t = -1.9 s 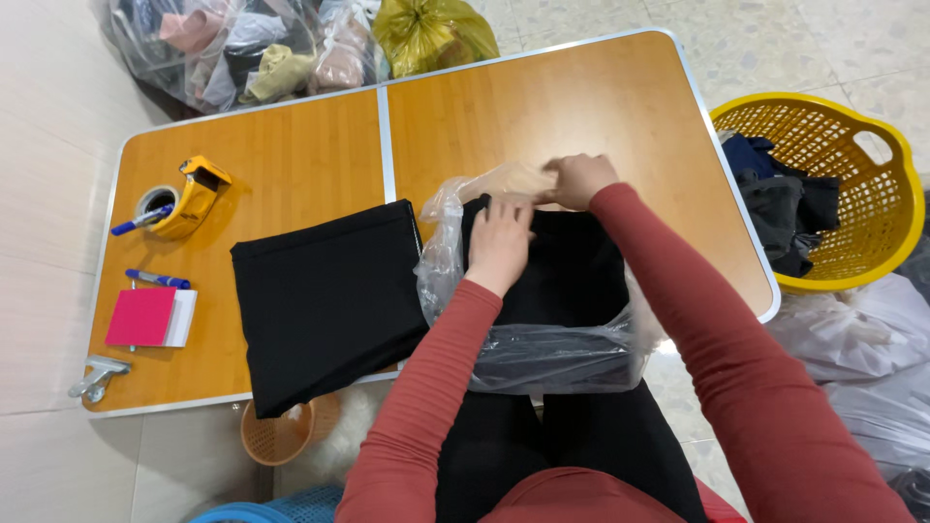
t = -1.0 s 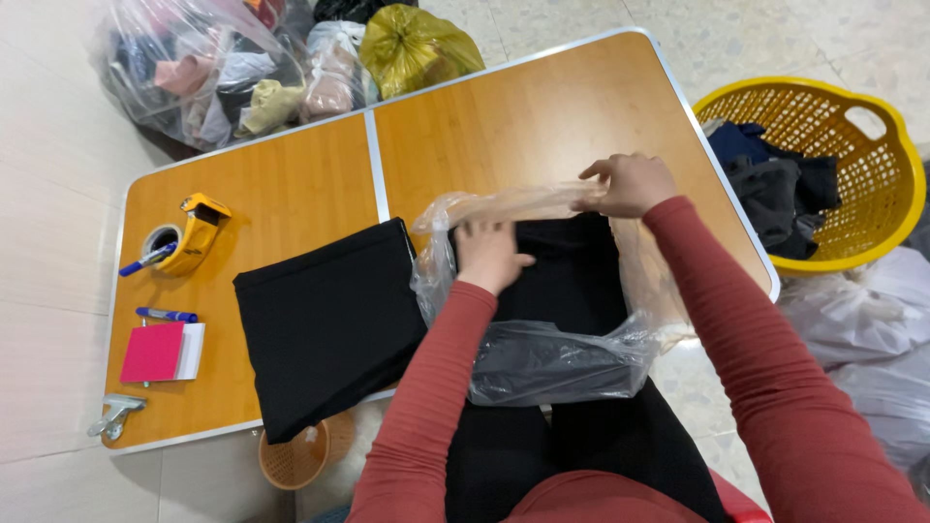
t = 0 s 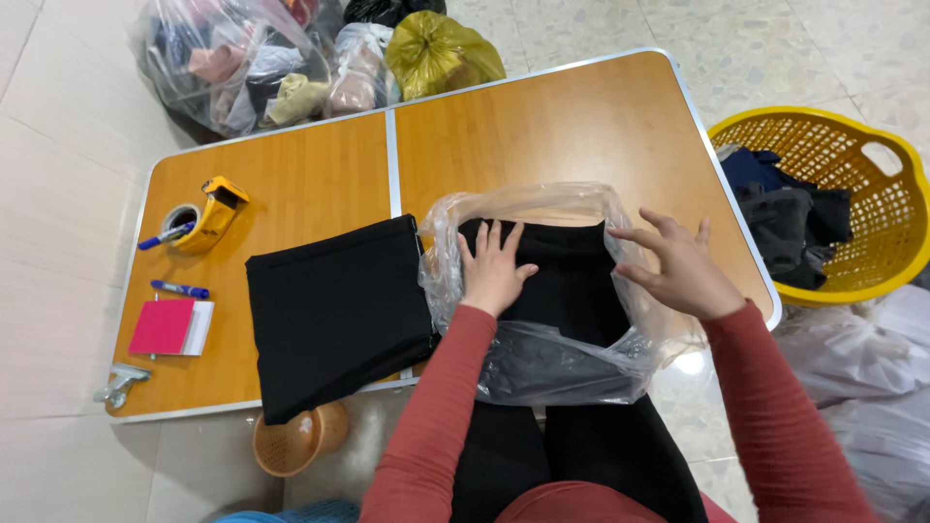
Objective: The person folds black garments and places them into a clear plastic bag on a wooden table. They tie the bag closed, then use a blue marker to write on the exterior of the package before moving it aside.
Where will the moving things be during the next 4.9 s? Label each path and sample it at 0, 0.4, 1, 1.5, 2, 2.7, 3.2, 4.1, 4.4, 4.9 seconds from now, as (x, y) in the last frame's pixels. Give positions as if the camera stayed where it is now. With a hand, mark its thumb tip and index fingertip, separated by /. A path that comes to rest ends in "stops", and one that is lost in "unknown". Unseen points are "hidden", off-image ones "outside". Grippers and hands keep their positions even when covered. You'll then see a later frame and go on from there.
clear plastic bag: (542, 296) (537, 298) (554, 283) (536, 293) (547, 295) (568, 381) stops
folded black garment stack: (340, 314) (340, 314) (340, 314) (340, 314) (340, 314) (328, 339) (343, 335) (478, 267) (535, 284) (525, 284)
left hand: (539, 265)/(519, 216) (592, 342)/(588, 266) (576, 289)/(572, 230) (421, 366)/(367, 309) (423, 360)/(372, 310) (383, 359)/(345, 350) (269, 351)/(215, 369) (381, 282)/(345, 280) (465, 277)/(419, 268) (636, 355)/(594, 282)
right hand: (615, 278)/(613, 231) (640, 304)/(639, 259) (589, 320)/(601, 277) (535, 319)/(523, 287) (446, 374)/(442, 337) (392, 321)/(391, 328) (378, 346)/(416, 293) (577, 322)/(604, 251) (615, 316)/(646, 266) (621, 301)/(638, 262)

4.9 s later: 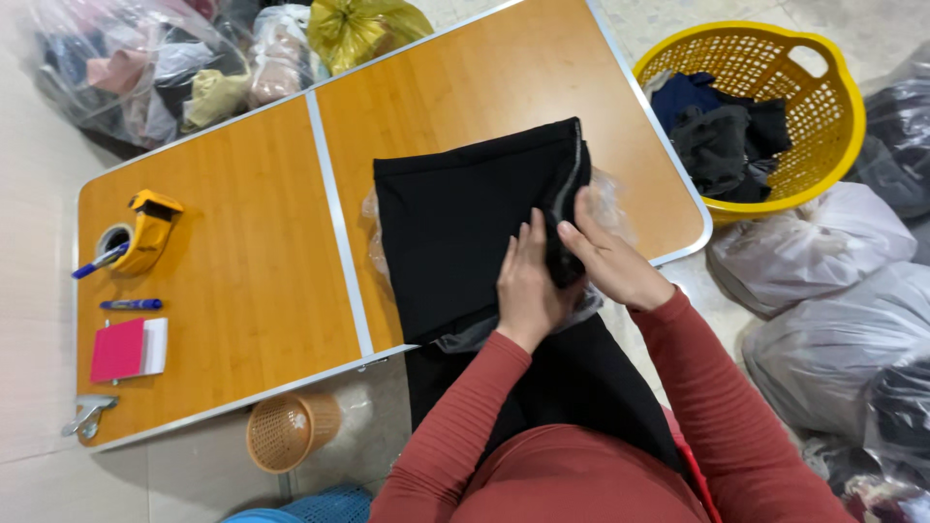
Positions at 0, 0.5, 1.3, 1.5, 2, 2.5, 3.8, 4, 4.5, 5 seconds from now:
clear plastic bag: (559, 308) (561, 303) (570, 308) (575, 298) (581, 300) (594, 276) (551, 228) (550, 207) (526, 225) (532, 216)
folded black garment stack: (477, 230) (468, 227) (490, 235) (494, 238) (503, 233) (512, 227) (474, 231) (478, 216) (481, 207) (478, 206)
left hand: (589, 276)/(537, 212) (552, 255)/(514, 228) (544, 324)/(564, 274) (561, 197)/(562, 191) (617, 150)/(593, 116) (604, 180)/(612, 136) (398, 268)/(409, 279) (422, 265)/(416, 279) (408, 257)/(420, 257) (424, 281)/(420, 280)
right hand: (567, 227)/(581, 188) (602, 294)/(582, 271) (613, 214)/(614, 216) (631, 175)/(630, 200) (628, 198)/(627, 212) (643, 116)/(635, 133) (481, 330)/(461, 268) (490, 317)/(465, 260) (464, 270)/(460, 221) (480, 264)/(469, 215)

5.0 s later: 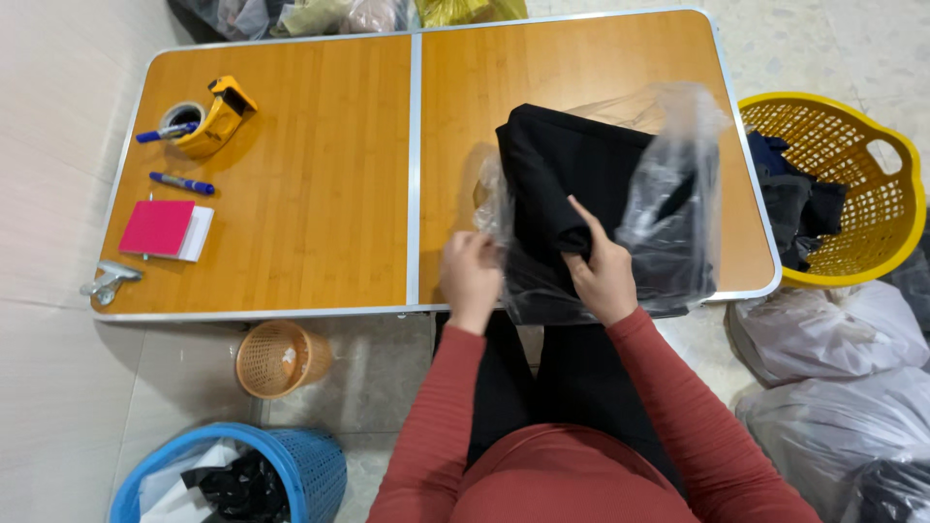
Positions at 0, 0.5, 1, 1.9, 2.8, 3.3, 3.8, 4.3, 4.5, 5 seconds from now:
clear plastic bag: (625, 218) (616, 221) (594, 212) (583, 222) (598, 219) (595, 213) (603, 217) (613, 225) (603, 233) (578, 228)
folded black garment stack: (589, 189) (573, 202) (575, 189) (577, 193) (596, 206) (584, 199) (601, 207) stops
left hand: (492, 248)/(488, 245) (483, 236)/(481, 237) (444, 143)/(447, 149) (455, 95)/(454, 105) (472, 113)/(472, 95) (502, 116)/(493, 105) (588, 161)/(598, 129) (635, 214)/(626, 159) (630, 221)/(623, 162) (623, 234)/(618, 190)
right hand: (567, 247)/(575, 196) (530, 283)/(522, 250) (516, 165)/(515, 165) (483, 139)/(487, 131) (501, 183)/(510, 160) (491, 168)/(497, 131) (578, 223)/(577, 187) (646, 249)/(639, 219) (715, 233)/(700, 208) (662, 254)/(678, 216)

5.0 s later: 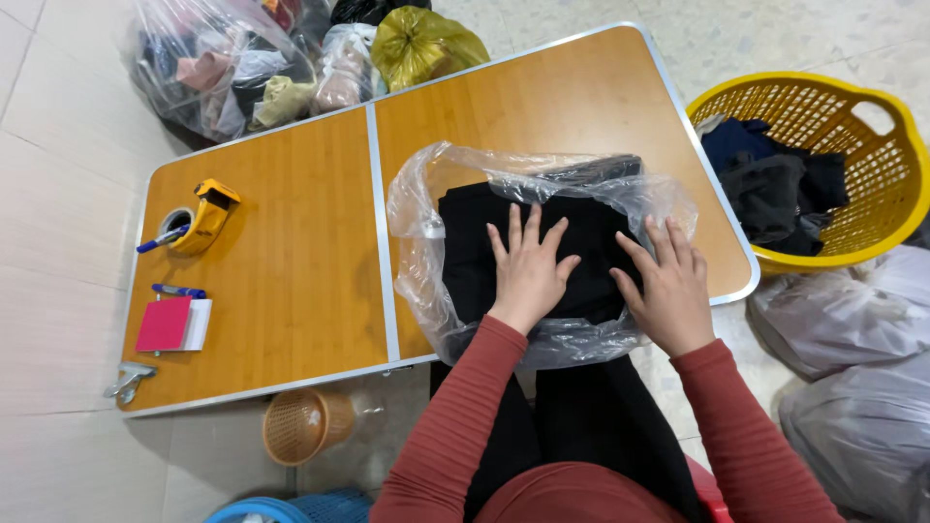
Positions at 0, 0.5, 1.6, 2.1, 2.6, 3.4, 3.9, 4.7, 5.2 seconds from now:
left hand: (576, 259)/(563, 219) (581, 280)/(559, 230) (572, 165)/(580, 143) (639, 220)/(631, 190) (584, 257)/(592, 227) (619, 313)/(640, 285) (410, 294)/(401, 279) (429, 300)/(410, 274) (448, 330)/(430, 294)
right hand: (615, 273)/(620, 235) (628, 270)/(653, 226) (648, 165)/(658, 157) (649, 147)/(653, 152) (727, 225)/(763, 184) (661, 306)/(662, 295) (612, 329)/(634, 283) (631, 282)/(623, 259) (645, 283)/(635, 277)

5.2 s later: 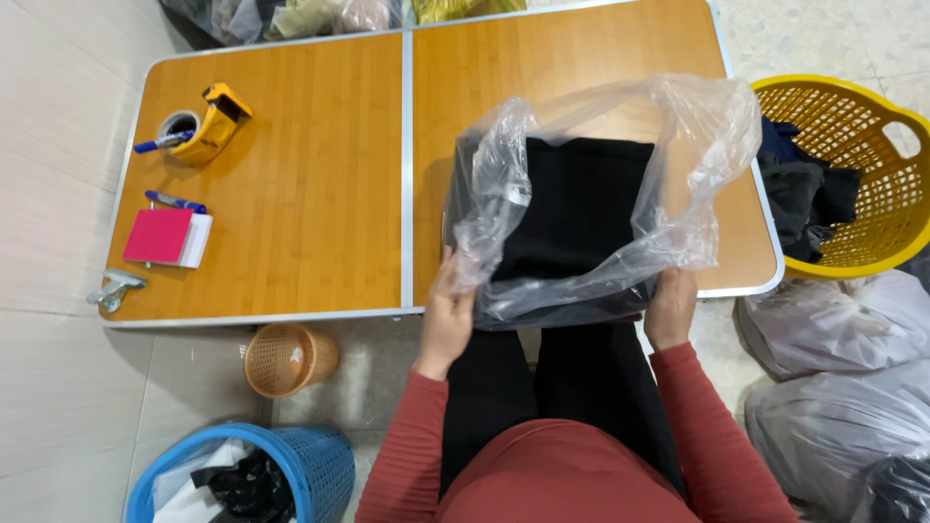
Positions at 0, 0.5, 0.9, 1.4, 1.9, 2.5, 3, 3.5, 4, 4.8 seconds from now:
clear plastic bag: (581, 218) (577, 223) (571, 224) (576, 228) (577, 227) (567, 225) (553, 236) (550, 230) (551, 233) (563, 228)
folded black garment stack: (567, 218) (554, 233) stops
left hand: (473, 283)/(459, 244) (561, 253)/(574, 210) (567, 309)/(556, 252) (593, 302)/(611, 249) (640, 221)/(638, 180) (632, 223)/(640, 190) (502, 228)/(496, 189) (455, 246)/(437, 213) (452, 274)/(402, 249) (468, 280)/(432, 244)
right hand: (672, 264)/(660, 258) (623, 287)/(624, 254) (704, 278)/(737, 211) (653, 242)/(688, 194) (782, 178)/(736, 148) (786, 123)/(745, 103) (600, 235)/(627, 193) (625, 254)/(639, 222) (674, 242)/(712, 214) (654, 267)/(741, 169)

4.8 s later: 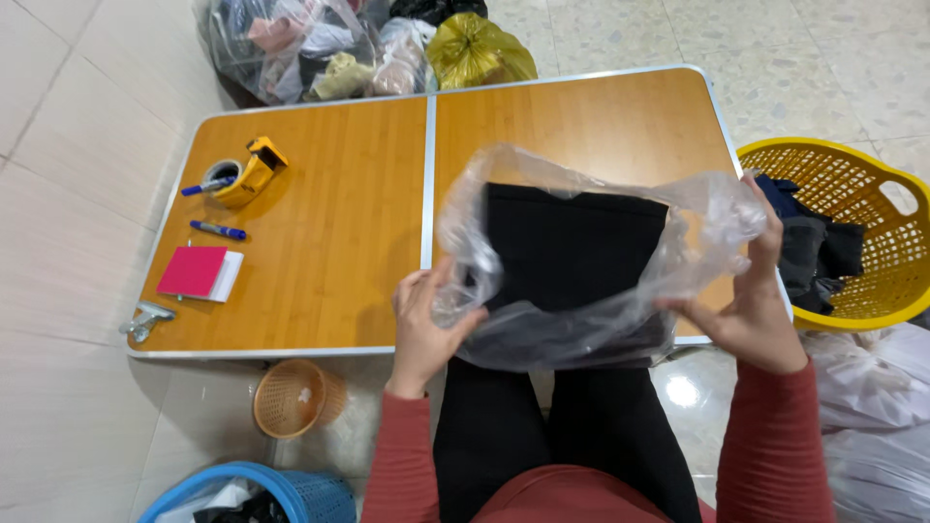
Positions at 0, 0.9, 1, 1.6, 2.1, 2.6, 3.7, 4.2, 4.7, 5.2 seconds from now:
clear plastic bag: (574, 264) (554, 261) (553, 265) (571, 280) (560, 277) (568, 285) (548, 272) (549, 286) stops
left hand: (482, 310)/(449, 274) (558, 225)/(560, 217) (551, 228)/(554, 220) (569, 248)/(583, 220) (552, 263)/(549, 219) (457, 221)/(473, 225) (503, 242)/(496, 223) (513, 278)/(531, 263) (532, 289)/(539, 265) (536, 241)/(522, 235)
right hand: (662, 303)/(741, 213) (681, 173)/(635, 149) (675, 202)/(671, 142) (550, 285)/(616, 193) (563, 249)/(597, 184) (624, 319)/(661, 227) (537, 221)/(539, 223) (535, 243)/(543, 238) (565, 226)/(544, 208) (541, 277)/(546, 261)

